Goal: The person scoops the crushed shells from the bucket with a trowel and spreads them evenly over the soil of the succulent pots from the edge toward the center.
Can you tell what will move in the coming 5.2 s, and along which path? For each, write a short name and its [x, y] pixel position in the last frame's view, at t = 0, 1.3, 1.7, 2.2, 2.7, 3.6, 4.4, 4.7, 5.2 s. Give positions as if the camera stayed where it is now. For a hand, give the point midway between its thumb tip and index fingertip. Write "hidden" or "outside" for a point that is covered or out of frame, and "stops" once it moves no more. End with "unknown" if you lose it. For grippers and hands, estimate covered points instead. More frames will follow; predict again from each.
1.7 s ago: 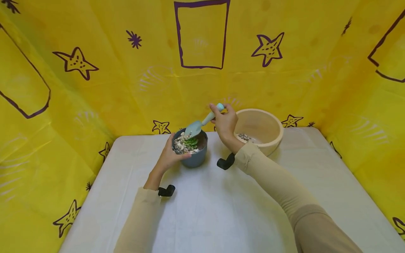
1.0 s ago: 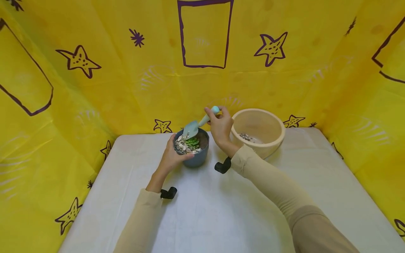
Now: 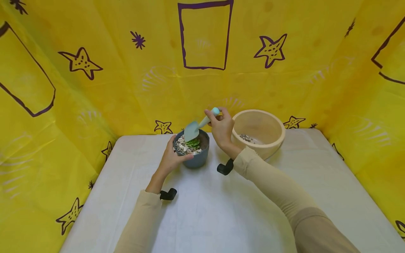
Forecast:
light blue trowel: [199, 126] [200, 127] [201, 126] [210, 120] [221, 116] [249, 109] [263, 109] [267, 110] [266, 113]
left hand: [181, 144] [180, 141] [179, 140] [178, 140] [185, 129] [206, 122] [221, 124] [226, 126] [233, 131]
right hand: [206, 109] [208, 108] [210, 107] [223, 101] [236, 96] [268, 90] [284, 90] [287, 91] [281, 93]

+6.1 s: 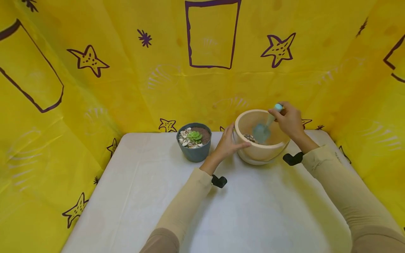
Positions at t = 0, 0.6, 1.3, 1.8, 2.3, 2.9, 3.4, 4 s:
light blue trowel: [268, 124] [264, 125] [261, 132] [261, 131] [262, 132] [261, 133] [260, 133] [257, 130]
right hand: [271, 108] [262, 117] [254, 124] [258, 118] [262, 121] [263, 121] [263, 122] [258, 119]

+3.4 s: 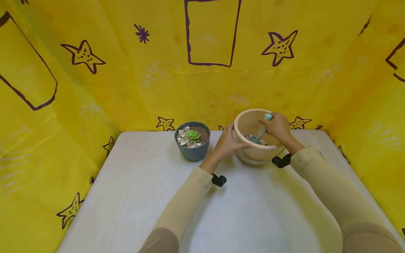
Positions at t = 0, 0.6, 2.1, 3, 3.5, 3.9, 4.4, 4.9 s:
right hand: [262, 121] [258, 118] [261, 117] [263, 118] [273, 113] [275, 112] [276, 111] [279, 111]

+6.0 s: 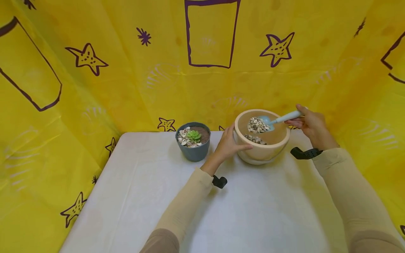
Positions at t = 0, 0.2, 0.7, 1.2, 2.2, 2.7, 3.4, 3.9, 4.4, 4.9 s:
light blue trowel: [274, 121] [275, 121] [275, 120] [273, 118] [257, 111] [248, 112] [237, 113] [230, 115] [222, 118] [219, 119]
left hand: [241, 133] [241, 133] [237, 132] [230, 131] [209, 126] [199, 125] [183, 126] [179, 132] [182, 137] [183, 138]
right hand: [297, 106] [298, 107] [299, 106] [298, 103] [279, 96] [270, 97] [256, 98] [248, 100] [240, 103] [236, 105]

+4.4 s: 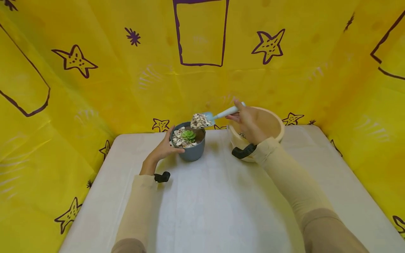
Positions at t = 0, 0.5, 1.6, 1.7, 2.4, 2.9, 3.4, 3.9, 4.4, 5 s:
light blue trowel: [216, 117] [213, 118] [209, 122] [209, 122] [208, 123] [207, 122] stops
right hand: [233, 102] [230, 104] [224, 107] [223, 107] [220, 107] [218, 107] [217, 107] [218, 107] [215, 108] [215, 109]

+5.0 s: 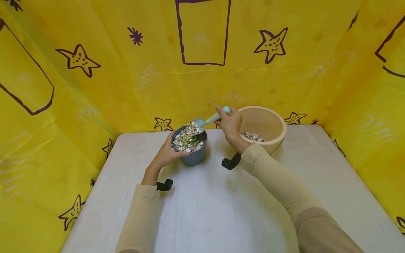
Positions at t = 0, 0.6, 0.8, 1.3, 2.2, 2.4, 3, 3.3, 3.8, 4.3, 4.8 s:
left hand: [179, 140] [178, 141] [179, 141] [179, 142] [181, 143] [182, 143] [182, 142] [186, 142] stops
right hand: [217, 109] [220, 107] [219, 108] [220, 107] [223, 108] [223, 107] [226, 107] [224, 107] [222, 104] [221, 108] [220, 111]

